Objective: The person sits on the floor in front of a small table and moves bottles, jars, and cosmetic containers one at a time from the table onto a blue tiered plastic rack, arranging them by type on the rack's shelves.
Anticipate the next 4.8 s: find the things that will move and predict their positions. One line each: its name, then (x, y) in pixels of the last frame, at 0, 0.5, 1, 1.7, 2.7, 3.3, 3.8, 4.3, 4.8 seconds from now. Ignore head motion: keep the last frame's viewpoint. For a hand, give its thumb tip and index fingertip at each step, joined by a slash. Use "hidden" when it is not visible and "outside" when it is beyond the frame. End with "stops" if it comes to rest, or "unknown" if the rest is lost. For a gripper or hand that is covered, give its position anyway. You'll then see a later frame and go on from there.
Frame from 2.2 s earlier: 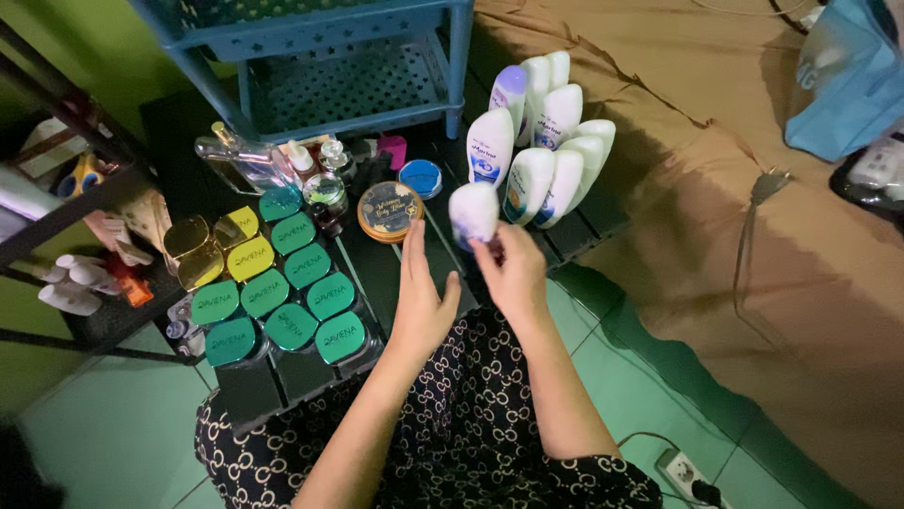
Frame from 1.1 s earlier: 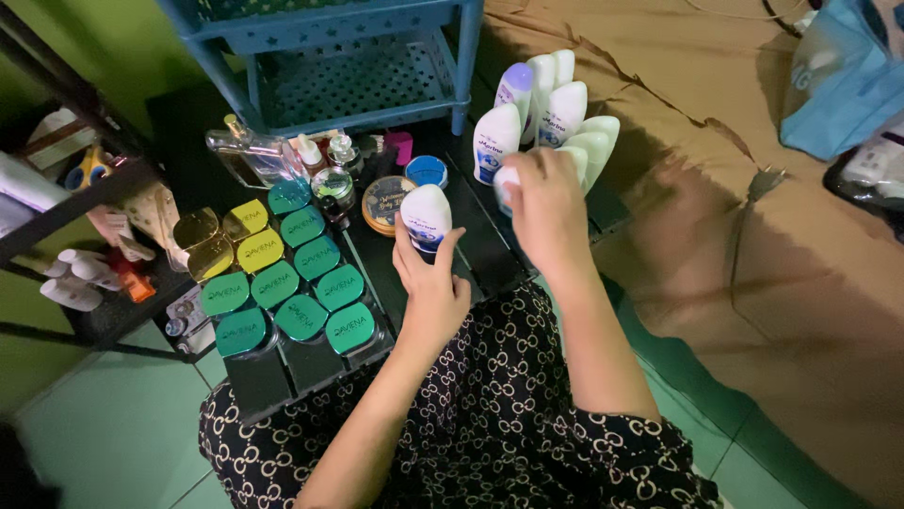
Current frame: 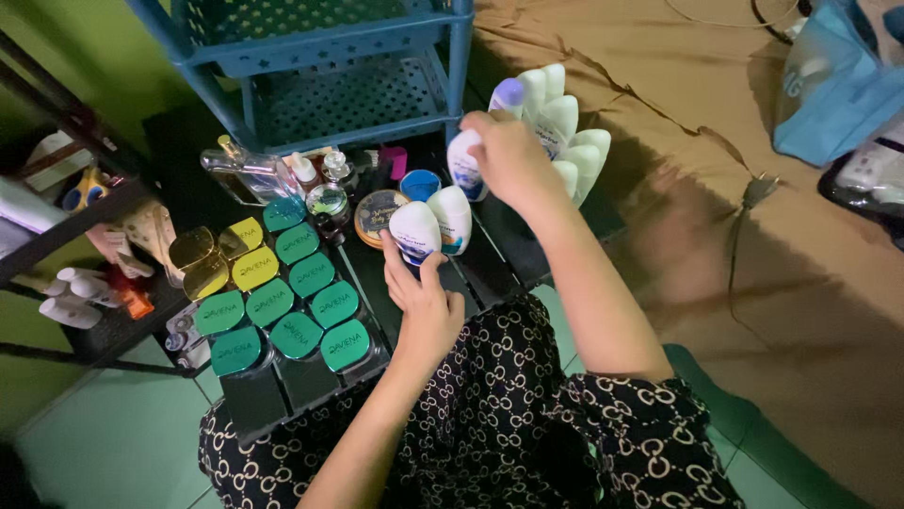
white lotion bottle with teal and orange label: (451, 219) (451, 219) (451, 219) (451, 219) (472, 183) outside outside outside outside
white lotion bottle with blue label: (468, 164) (446, 163) stops
white lotion bottle with blue label: (557, 124) (557, 124) (515, 133) (486, 166) hidden (488, 163) stops
left hand: (446, 295)/(438, 253) (447, 296)/(437, 254) (447, 295)/(436, 254) (446, 294)/(432, 253) (452, 266)/(408, 203) (303, 19)/outside outside outside outside
right hand: (472, 147)/(466, 127) (517, 105)/(515, 69) (527, 106)/(536, 90) (484, 154)/(491, 127) (476, 224)/(474, 186) outside outside outside outside

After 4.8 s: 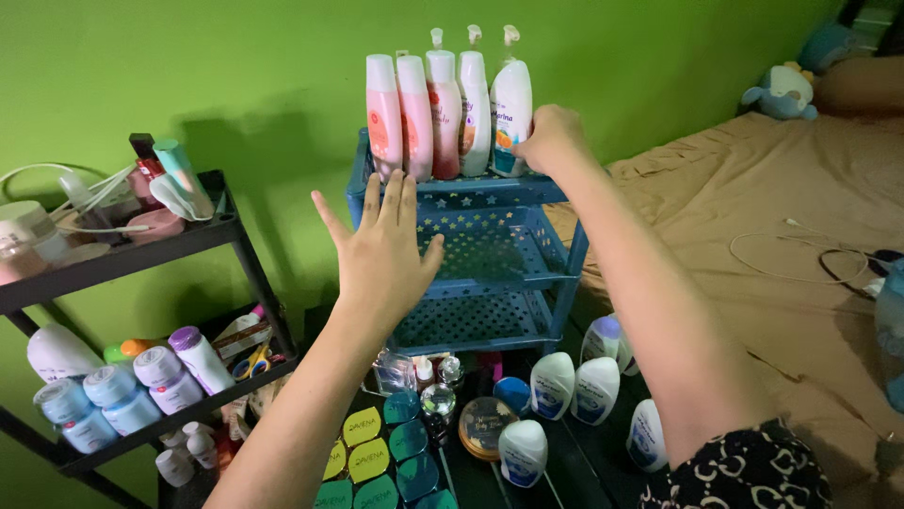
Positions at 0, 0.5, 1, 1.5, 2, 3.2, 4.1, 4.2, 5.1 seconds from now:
white lotion bottle with teal and orange label: (510, 117) (506, 118) (504, 121) (519, 166) stops
white lotion bottle with purple cap: (599, 342) (599, 342) (599, 342) (599, 342) (599, 342) (599, 342) hidden hidden outside
left hand: (435, 237)/(402, 175) (433, 239)/(403, 177) (432, 240)/(404, 177) (445, 266)/(409, 193) (482, 453)/(438, 381) outside/(507, 484) outside/(509, 486) outside/(509, 488) outside
right hand: (511, 153)/(525, 142) (509, 151)/(524, 145) (507, 148)/(523, 146) (530, 142)/(548, 126) (583, 400)/(588, 379) (613, 428)/(615, 412) (599, 339)/(604, 331) (597, 339)/(602, 334) outside

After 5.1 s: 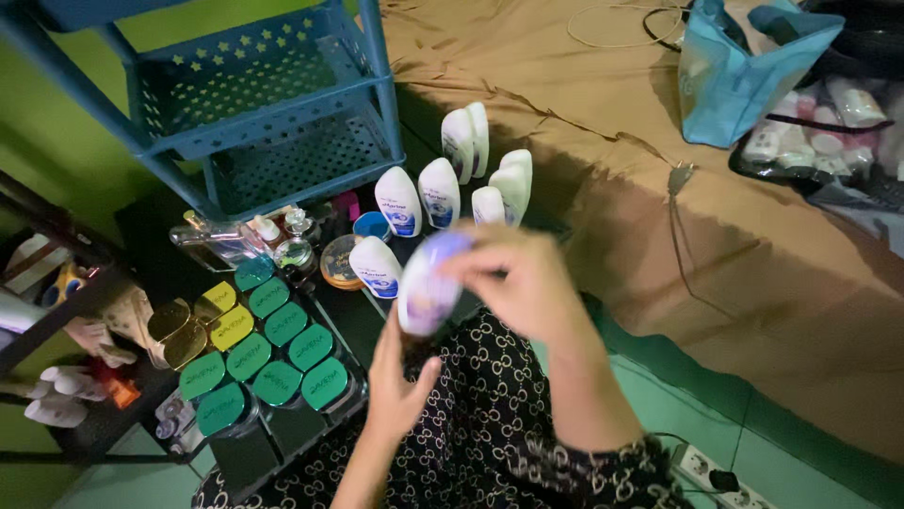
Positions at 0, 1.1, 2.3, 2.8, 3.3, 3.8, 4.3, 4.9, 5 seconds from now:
white lotion bottle with purple cap: (429, 284) (395, 327) (371, 328) (381, 292) outside outside outside stops
left hand: (436, 355)/(397, 305) (419, 354)/(407, 340) (393, 346)/(380, 343) (388, 334)/(343, 300) (238, 123)/(104, 27) (186, 37)/outside (174, 35)/outside stops
right hand: (460, 274)/(442, 263) (387, 284)/(371, 284) (376, 333)/(369, 325) (383, 309)/(373, 282) outside outside outside outside outside

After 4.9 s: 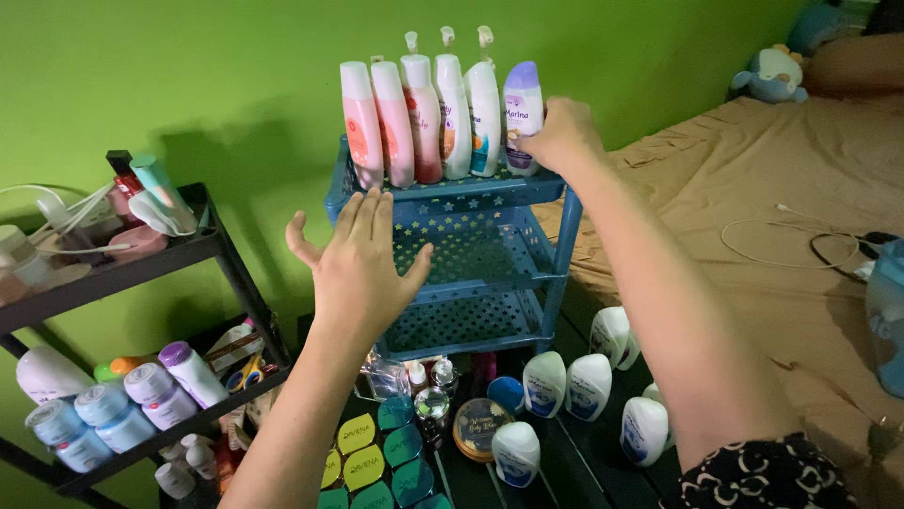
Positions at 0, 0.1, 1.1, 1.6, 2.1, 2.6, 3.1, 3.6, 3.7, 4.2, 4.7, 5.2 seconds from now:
white lotion bottle with blue label: (643, 431) (643, 431) (643, 431) (643, 431) (643, 431) (643, 431) (643, 431) (643, 431) (643, 431) (643, 431) (636, 431) (542, 419)
left hand: (424, 247)/(382, 196) (424, 247)/(382, 196) (420, 247)/(381, 197) (422, 252)/(381, 196) (426, 289)/(381, 218) (497, 494)/(454, 436) outside outside outside (597, 503)/(529, 454) (539, 480)/(483, 446) (518, 482)/(472, 448)
right hand: (514, 144)/(533, 124) (512, 141)/(534, 126) (513, 141)/(530, 138) (511, 143)/(528, 136) (528, 169)/(542, 142) (581, 444)/(576, 429) (549, 453)/(562, 429) (546, 454)/(560, 432) (547, 455)/(560, 433) (644, 486)/(686, 486) (632, 456)/(650, 446) (548, 451)/(556, 431)

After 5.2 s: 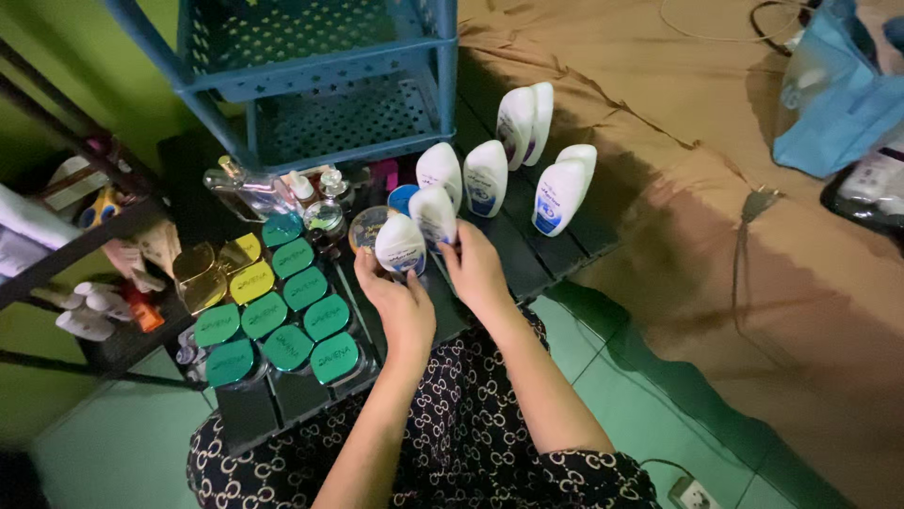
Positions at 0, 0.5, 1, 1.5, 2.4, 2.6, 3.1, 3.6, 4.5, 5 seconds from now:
white lotion bottle with blue label: (557, 197) (557, 200) (476, 217) (450, 211) stops
white lotion bottle with blue label: (578, 165) (578, 165) (578, 165) (568, 183) (489, 221) stops
white lotion bottle with purple label: (540, 122) (540, 122) (540, 122) (540, 122) (540, 122) (538, 123) (557, 138) (421, 215) (299, 190) outside
left hand: (413, 275)/(362, 249) (421, 277)/(364, 254) (422, 279)/(366, 256) (423, 277)/(367, 253) (424, 277)/(365, 254) (424, 277)/(365, 254) (450, 286)/(405, 281) (408, 278)/(381, 222) (324, 267)/(277, 215) (214, 80)/outside
right hand: (440, 244)/(448, 226) (537, 218)/(579, 206) (474, 236)/(494, 220) (543, 206)/(605, 179) (559, 196)/(558, 150) (547, 125)/(547, 68) (568, 117)/(581, 86) (444, 189)/(441, 132) (311, 242)/(308, 205) outside

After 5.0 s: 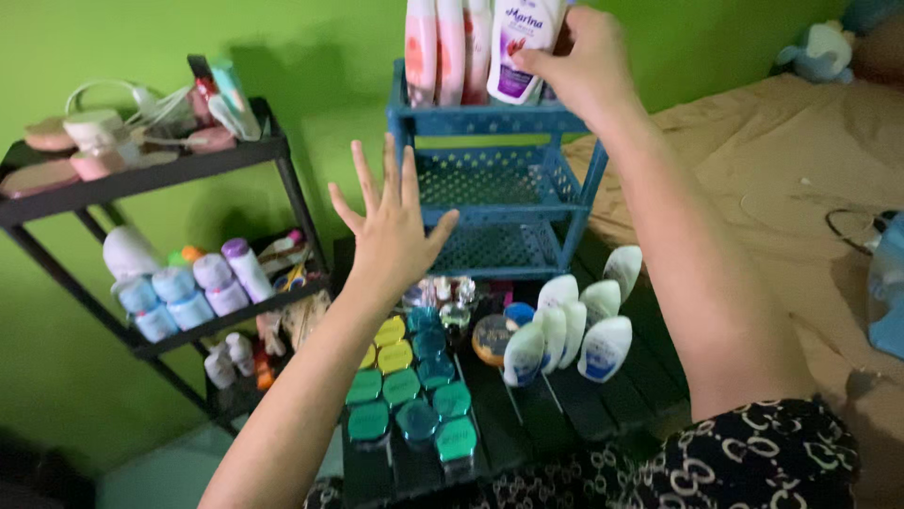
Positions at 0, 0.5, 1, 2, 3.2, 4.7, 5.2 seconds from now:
white lotion bottle with blue label: (605, 348) (605, 348) (605, 348) (637, 347) (486, 24) (418, 57) (419, 57)
white lotion bottle with purple label: (523, 42) (730, 181) (640, 324) (637, 317) (637, 317) hidden hidden
left hand: (458, 215)/(403, 149) (473, 290)/(433, 224) (540, 382)/(506, 306) (548, 386)/(527, 316) (435, 175)/(392, 112) (423, 171)/(386, 105) (422, 173)/(384, 105)
right hand: (517, 61)/(536, 43) (708, 215)/(731, 198) (631, 344)/(647, 332) (642, 351)/(660, 332) (480, 20)/(494, 13) (415, 100)/(439, 89) (416, 100)/(437, 88)

